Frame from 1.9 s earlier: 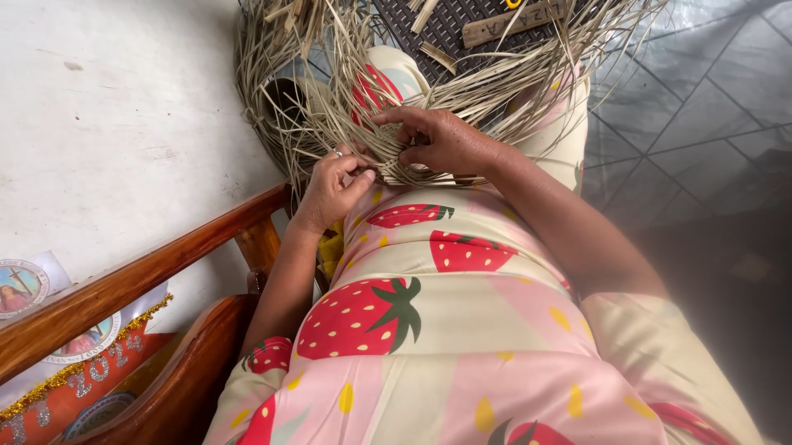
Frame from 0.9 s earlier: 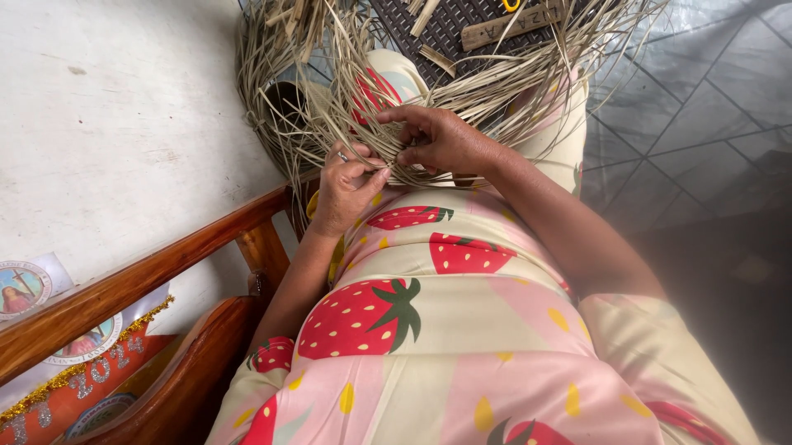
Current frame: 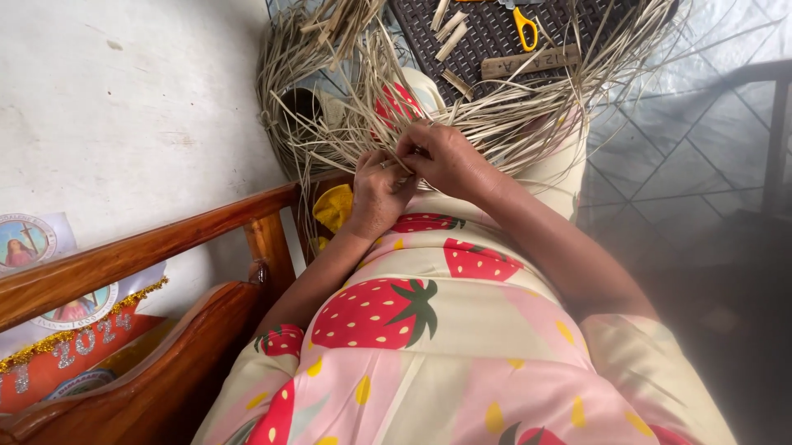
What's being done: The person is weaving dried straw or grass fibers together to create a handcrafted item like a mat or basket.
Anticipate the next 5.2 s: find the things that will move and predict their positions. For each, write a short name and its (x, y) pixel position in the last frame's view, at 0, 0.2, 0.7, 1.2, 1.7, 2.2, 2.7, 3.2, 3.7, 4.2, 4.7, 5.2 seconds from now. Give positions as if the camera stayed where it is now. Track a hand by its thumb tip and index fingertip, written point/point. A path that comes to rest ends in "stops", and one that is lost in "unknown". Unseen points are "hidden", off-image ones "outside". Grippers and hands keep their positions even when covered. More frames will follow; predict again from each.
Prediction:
partly woven straw piece with long loose strands: (415, 142) (416, 143) (422, 144) (424, 154) (422, 153) (417, 157) (416, 156) (418, 157) (425, 151) (423, 159) stops
left hand: (416, 174)/(409, 178) (412, 174)/(405, 175) (409, 171)/(404, 170) (406, 167)/(402, 170) (412, 167)/(406, 170) (415, 173)/(414, 171) (414, 176)/(412, 174) (421, 176)/(413, 169) (416, 169)/(408, 161) (410, 168)/(411, 161) (409, 168)/(409, 164) (410, 168)/(410, 157)
right hand: (400, 164)/(397, 155) (405, 174)/(409, 164) (419, 190)/(420, 184) (435, 168)/(449, 156) (423, 174)/(434, 171) (416, 163)/(424, 159) (408, 184)/(413, 174) (414, 158)/(419, 152) (418, 194)/(423, 186) (429, 170)/(444, 165) (442, 171)/(455, 168) (422, 175)/(451, 175)

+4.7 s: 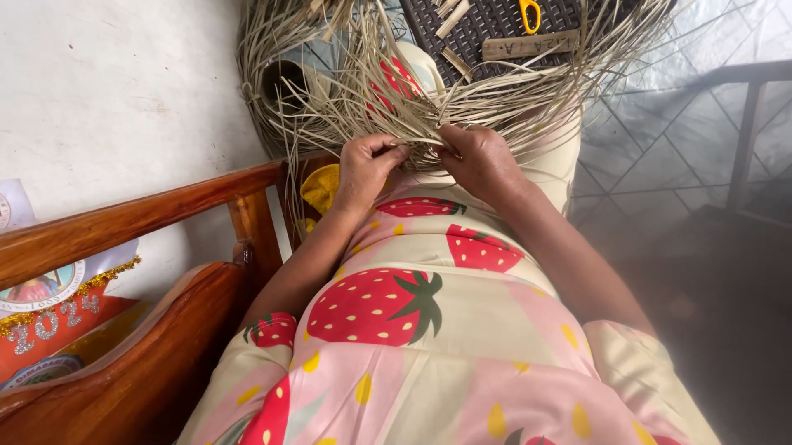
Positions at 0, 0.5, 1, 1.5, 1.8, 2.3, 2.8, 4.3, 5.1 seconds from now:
left hand: (407, 151)/(407, 147) (410, 150)/(410, 139) (426, 154)/(423, 147) (419, 150)/(413, 151) (417, 158)/(415, 160) (410, 147)/(407, 144) (409, 150)/(411, 154) (421, 150)/(417, 148) (423, 150)/(413, 151)
right hand: (440, 156)/(453, 153) (421, 159)/(450, 160) (423, 150)/(425, 152) (413, 150)/(439, 139) (411, 140)/(415, 132) (434, 166)/(443, 155) (431, 171)/(452, 156) (421, 140)/(424, 125) (417, 191)/(438, 181)

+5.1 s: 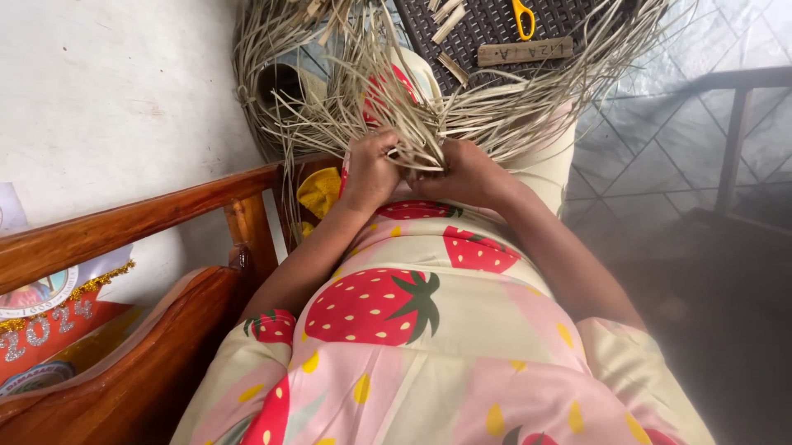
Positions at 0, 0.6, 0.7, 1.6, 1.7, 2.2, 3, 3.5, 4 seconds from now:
right hand: (417, 192)/(437, 183) (440, 160)/(453, 163) (435, 159)/(450, 165) (428, 154)/(428, 156) (427, 154)/(431, 153) (414, 174)/(422, 157) (437, 142)/(449, 136) (428, 175)/(437, 162) (437, 150)/(451, 143)

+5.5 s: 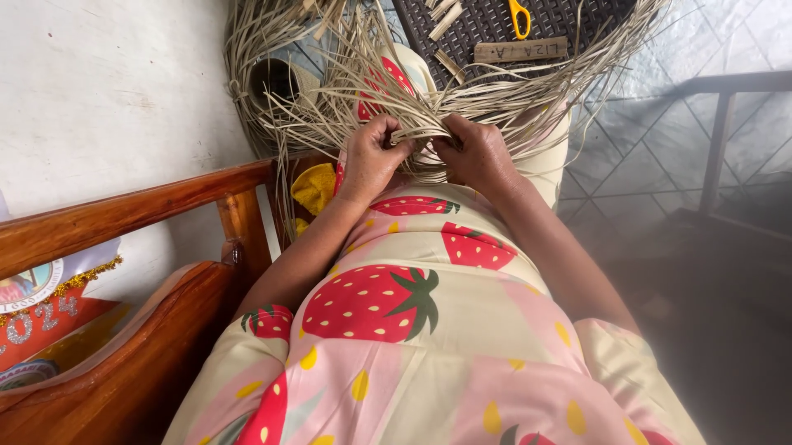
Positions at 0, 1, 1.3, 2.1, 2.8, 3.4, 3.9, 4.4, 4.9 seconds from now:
left hand: (412, 146)/(404, 138) (428, 145)/(411, 132) (415, 146)/(404, 126) (413, 146)/(406, 127) (421, 145)/(412, 139) (416, 147)/(410, 137) (424, 151)/(424, 137) (424, 138)/(413, 155) (419, 152)/(412, 143)
right hand: (438, 146)/(444, 136) (426, 141)/(431, 131) (430, 146)/(435, 114) (427, 131)/(428, 114) (435, 149)/(455, 145) (430, 160)/(451, 155) (441, 143)/(448, 136) (454, 109)/(449, 105) (416, 169)/(432, 158)

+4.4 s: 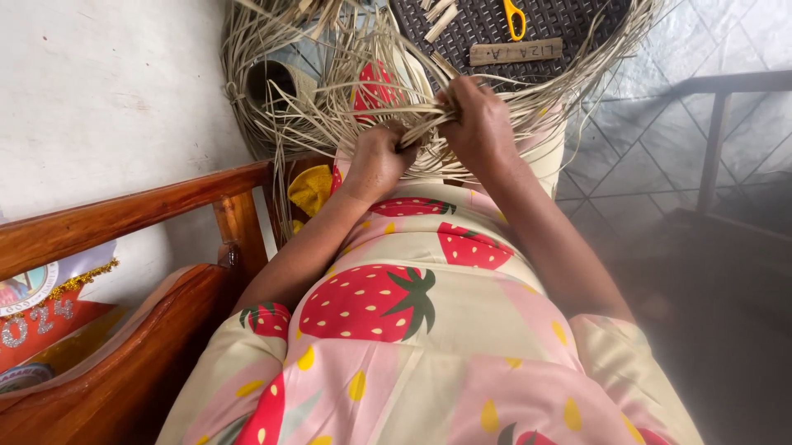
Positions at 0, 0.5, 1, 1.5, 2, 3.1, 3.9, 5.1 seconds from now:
left hand: (420, 139)/(409, 156) (415, 153)/(408, 144) (414, 146)/(417, 135) (406, 147)/(400, 150) (412, 142)/(412, 133) (402, 153)/(396, 149) (418, 148)/(416, 135) (408, 143)/(416, 134)
right hand: (450, 109)/(445, 106) (412, 169)/(428, 158) (433, 159)/(450, 149) (445, 157)/(440, 145) (420, 181)/(425, 173) (406, 170)/(418, 162) (443, 154)/(446, 138) (427, 172)/(432, 160)

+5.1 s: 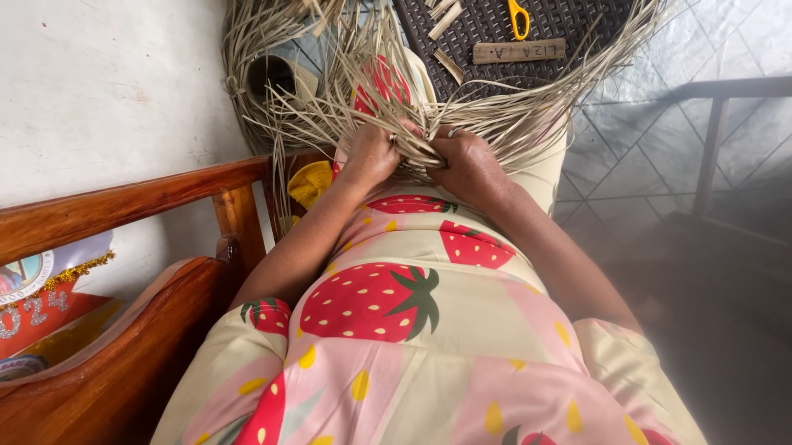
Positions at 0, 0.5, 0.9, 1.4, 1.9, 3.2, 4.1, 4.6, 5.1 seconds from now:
partly woven straw piece with long loose strands: (418, 141) (429, 142) (419, 141) (424, 142) (420, 142) (409, 133) (401, 142) (396, 136) (399, 126)
left hand: (410, 141)/(419, 132) (416, 137)/(414, 142) (415, 142)/(416, 134) (412, 146)/(415, 142) (417, 147)/(413, 141) (401, 130)/(400, 116) outside unknown
right hand: (429, 170)/(434, 159) (454, 102)/(452, 87) (432, 153)/(444, 143) (434, 160)/(453, 149) (436, 143)/(440, 131) (495, 136)/(484, 126) (406, 173)/(418, 174) (410, 166)/(419, 166) (417, 162)/(425, 162)

